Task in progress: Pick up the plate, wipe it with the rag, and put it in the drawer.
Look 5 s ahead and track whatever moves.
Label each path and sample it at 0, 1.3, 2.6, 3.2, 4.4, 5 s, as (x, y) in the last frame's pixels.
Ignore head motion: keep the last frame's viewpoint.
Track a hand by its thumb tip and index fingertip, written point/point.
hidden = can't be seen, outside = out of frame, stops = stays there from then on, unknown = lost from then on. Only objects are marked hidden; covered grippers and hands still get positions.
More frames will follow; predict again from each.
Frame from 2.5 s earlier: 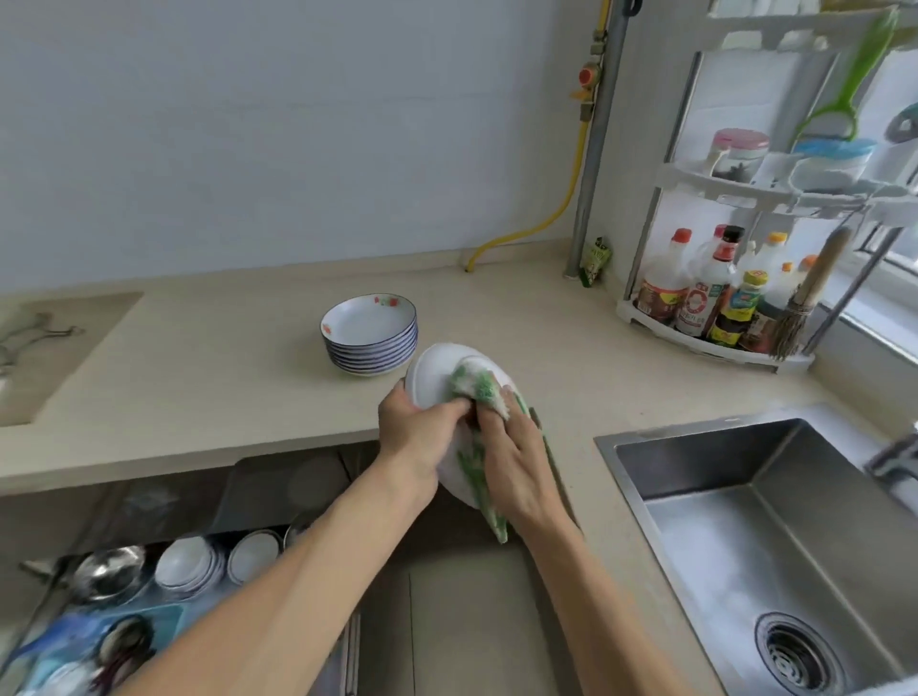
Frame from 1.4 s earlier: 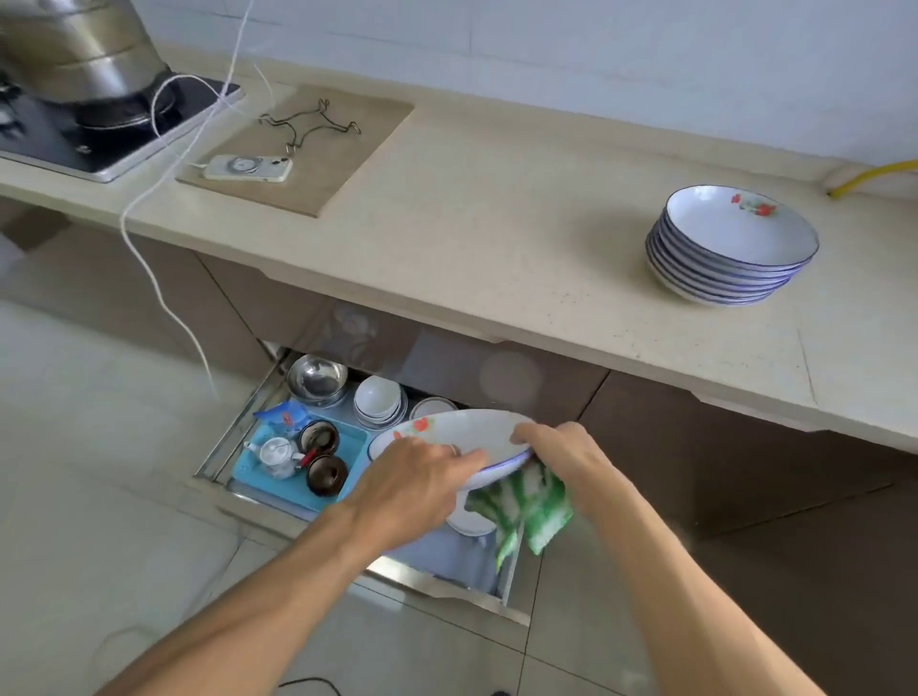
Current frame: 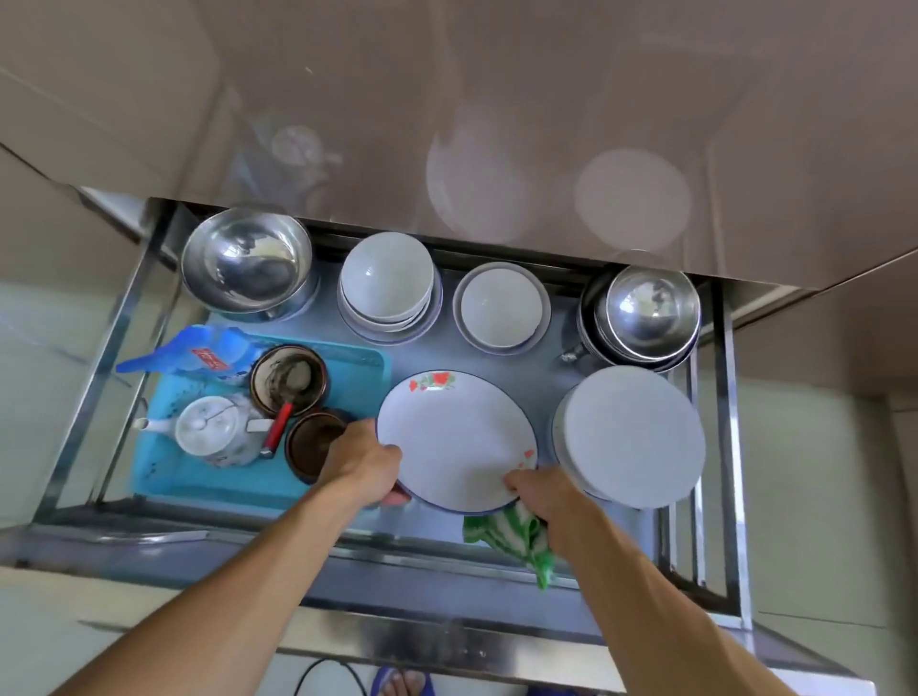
left hand: (383, 452)/(396, 439) (445, 487)/(429, 471) unknown
right hand: (500, 485)/(503, 494) (530, 517)/(526, 492) unknown

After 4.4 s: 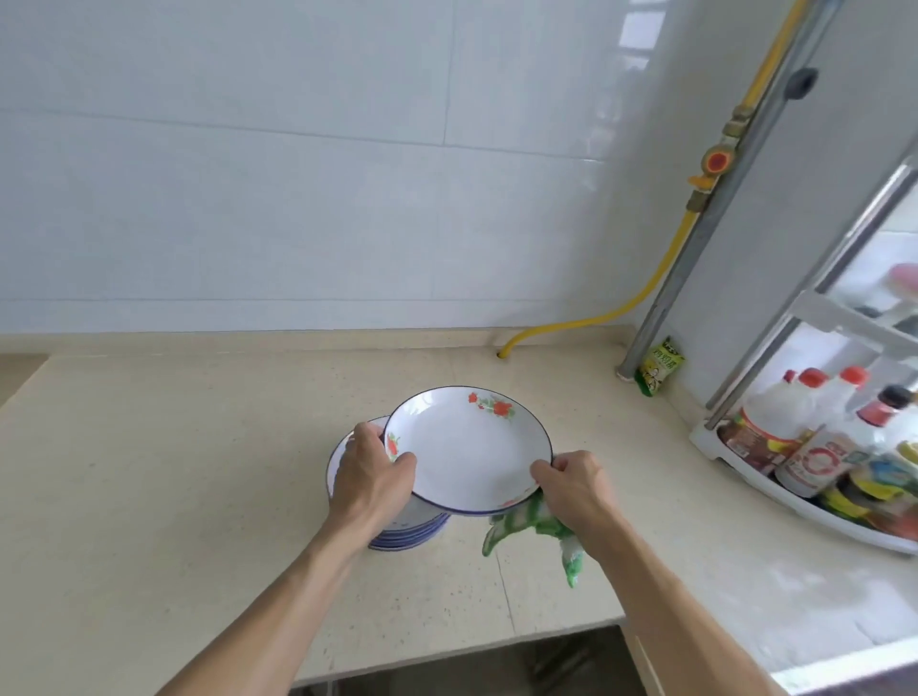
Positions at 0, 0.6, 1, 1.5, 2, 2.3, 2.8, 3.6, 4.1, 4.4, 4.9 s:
white plate with red flowers: (468, 449) (863, 675) outside outside outside outside outside outside outside outside outside
green and white striped rag: (535, 528) outside outside outside outside outside outside outside outside outside outside
left hand: (400, 456)/(392, 442) (717, 609)/(688, 573) outside outside outside outside outside outside outside outside outside
right hand: (539, 473)/(555, 487) outside outside outside outside outside outside outside outside outside outside

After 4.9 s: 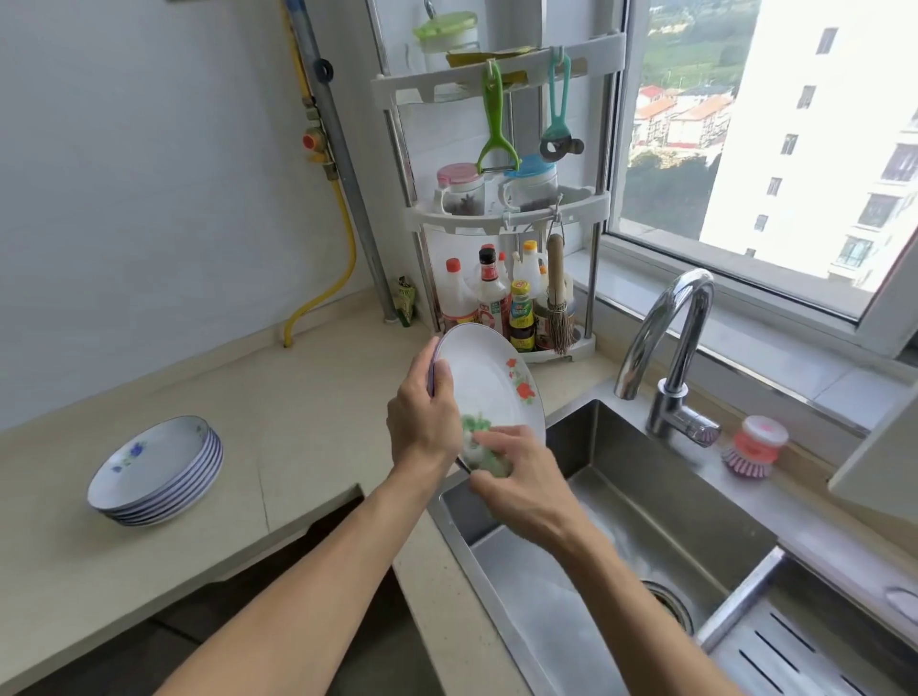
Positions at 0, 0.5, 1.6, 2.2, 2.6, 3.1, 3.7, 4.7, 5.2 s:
white plate with red flowers: (486, 400) (488, 405) (489, 393) (477, 413) (479, 418) (472, 423) (476, 416) (486, 463) (498, 440)
green and white striped rag: (482, 445) (476, 455) (477, 434) (504, 440) (514, 440) (501, 458) (478, 453) (506, 427) (463, 467)
left hand: (433, 356)/(433, 334) (421, 360)/(425, 344) (457, 401)/(435, 356) (423, 403)/(430, 366) (422, 406)/(430, 372) (427, 381)/(433, 373) (415, 388)/(426, 364) (424, 389)/(452, 386) (427, 393)/(457, 391)
right hand: (473, 479)/(466, 472) (489, 486)/(455, 436) (484, 492)/(460, 446) (529, 478)/(492, 413) (544, 477)/(502, 408) (513, 491)/(491, 466) (504, 510)/(454, 436) (534, 472)/(496, 420) (488, 500)/(453, 449)

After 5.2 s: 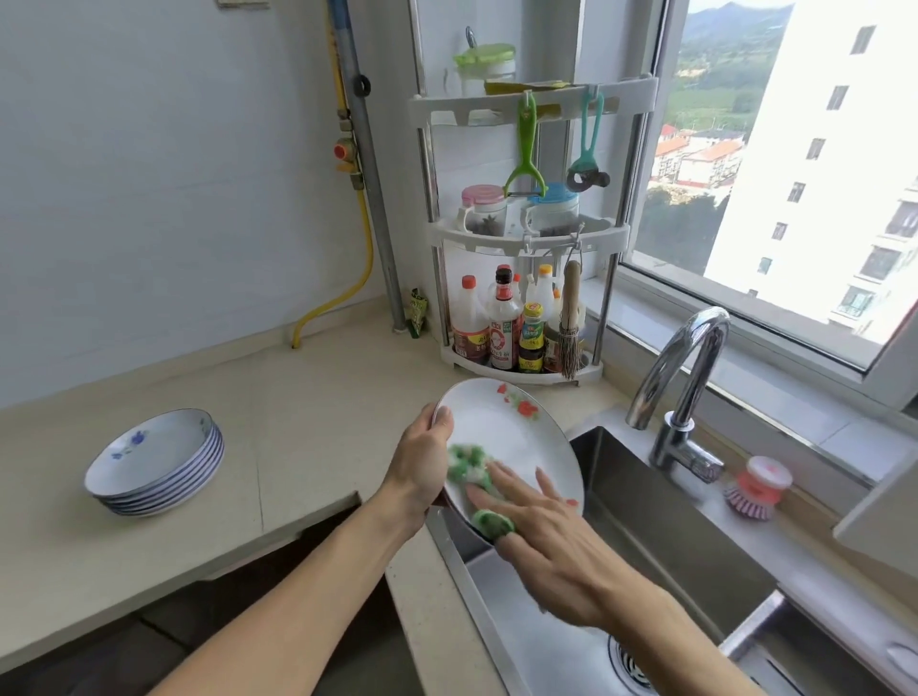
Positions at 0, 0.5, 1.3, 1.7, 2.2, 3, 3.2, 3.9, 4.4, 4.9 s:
white plate with red flowers: (509, 459) (505, 457) (472, 479) (482, 492) (479, 504) (487, 490) (478, 472) (466, 433) (450, 458) (453, 468)
green and white striped rag: (475, 484) (517, 488) (579, 415) (531, 393) (463, 395) (546, 441) (525, 405) (508, 353) (530, 430) (499, 384)
left hand: (443, 406)/(472, 407) (448, 394)/(472, 414) (484, 489)/(484, 461) (497, 497)/(508, 462) (514, 479)/(519, 445) (495, 500)/(488, 441) (485, 480)/(492, 439) (479, 435)/(469, 397) (450, 462)/(444, 415) (479, 461)/(473, 419)
right hand: (498, 519)/(465, 464) (528, 534)/(517, 523) (555, 418)/(573, 366) (531, 386)/(538, 350) (493, 418)/(470, 384) (534, 395)/(527, 425) (515, 379)/(502, 390) (521, 338)/(500, 320) (512, 360)/(516, 390) (520, 372)/(497, 352)

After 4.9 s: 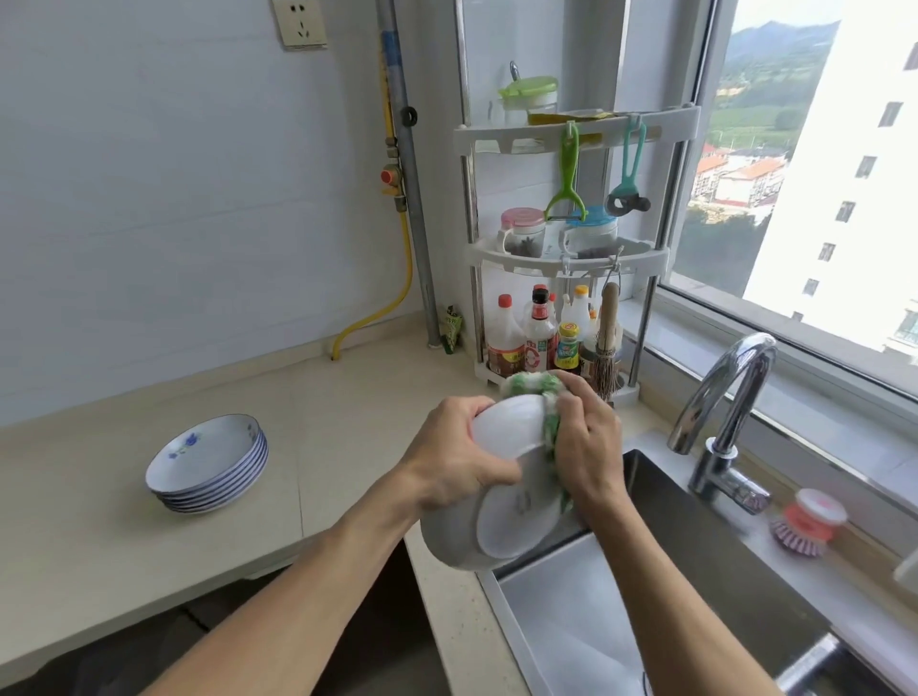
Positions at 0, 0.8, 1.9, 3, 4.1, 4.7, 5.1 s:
white plate with red flowers: (496, 482) (507, 464) (537, 489) (551, 516) (545, 484) (441, 503) (238, 598)
green and white striped rag: (541, 402) (590, 456) (560, 409) (589, 448) (596, 489) (499, 496) (337, 650)
left hand: (522, 476)/(516, 435) (514, 467)/(508, 415) (566, 489)/(561, 443) (566, 513)/(569, 469) (546, 467)/(522, 438) (439, 487)/(426, 462) (263, 577)/(248, 550)
right hand: (562, 391)/(539, 370) (594, 387)/(576, 424) (576, 410)/(558, 380) (603, 421)/(574, 408) (610, 471)/(608, 448) (510, 469)/(510, 483) (337, 599)/(331, 564)

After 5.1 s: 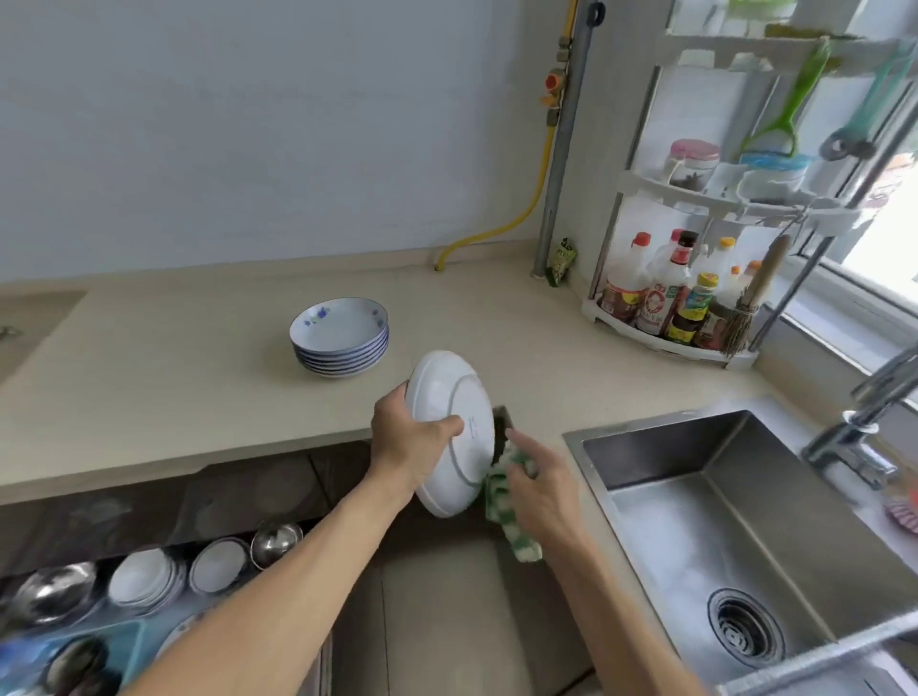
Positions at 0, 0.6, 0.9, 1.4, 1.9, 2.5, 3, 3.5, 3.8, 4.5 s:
white plate with red flowers: (450, 433) (229, 558) (164, 599) (151, 658) (174, 666) (199, 663) (202, 659) (179, 646) stops
green and white striped rag: (509, 499) (319, 575) (251, 616) (213, 690) outside outside outside outside (212, 602) (362, 405)
left hand: (462, 424)/(450, 399) (191, 586)/(217, 575) (127, 631)/(139, 601) outside outside/(126, 690) (148, 693)/(146, 685) outside/(143, 677) (156, 691)/(155, 668) (139, 688)/(141, 646) (282, 459)/(277, 445)
right hand: (513, 460)/(503, 432) (288, 543)/(292, 561) (216, 583)/(231, 594) (202, 653)/(204, 663) (222, 680)/(213, 679) (237, 672)/(240, 683) (237, 666)/(245, 679) (191, 679)/(198, 688) (190, 618)/(203, 613) (337, 413)/(353, 424)

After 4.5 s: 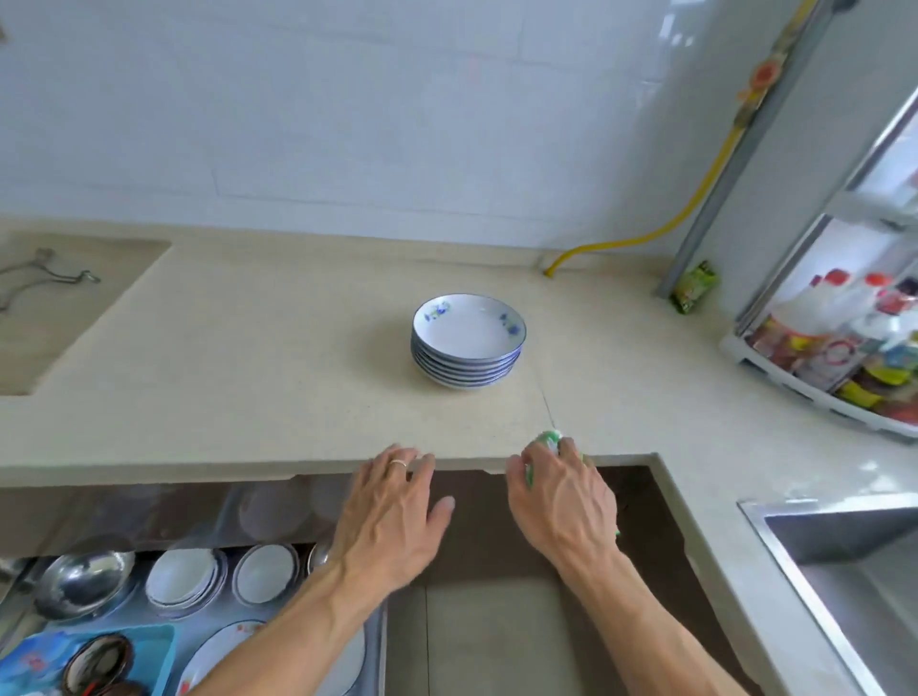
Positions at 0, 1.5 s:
green and white striped rag: (548, 442) (542, 370)
left hand: (445, 499)/(423, 472) (434, 337)/(413, 323)
right hand: (520, 449)/(528, 463) (507, 330)/(533, 335)

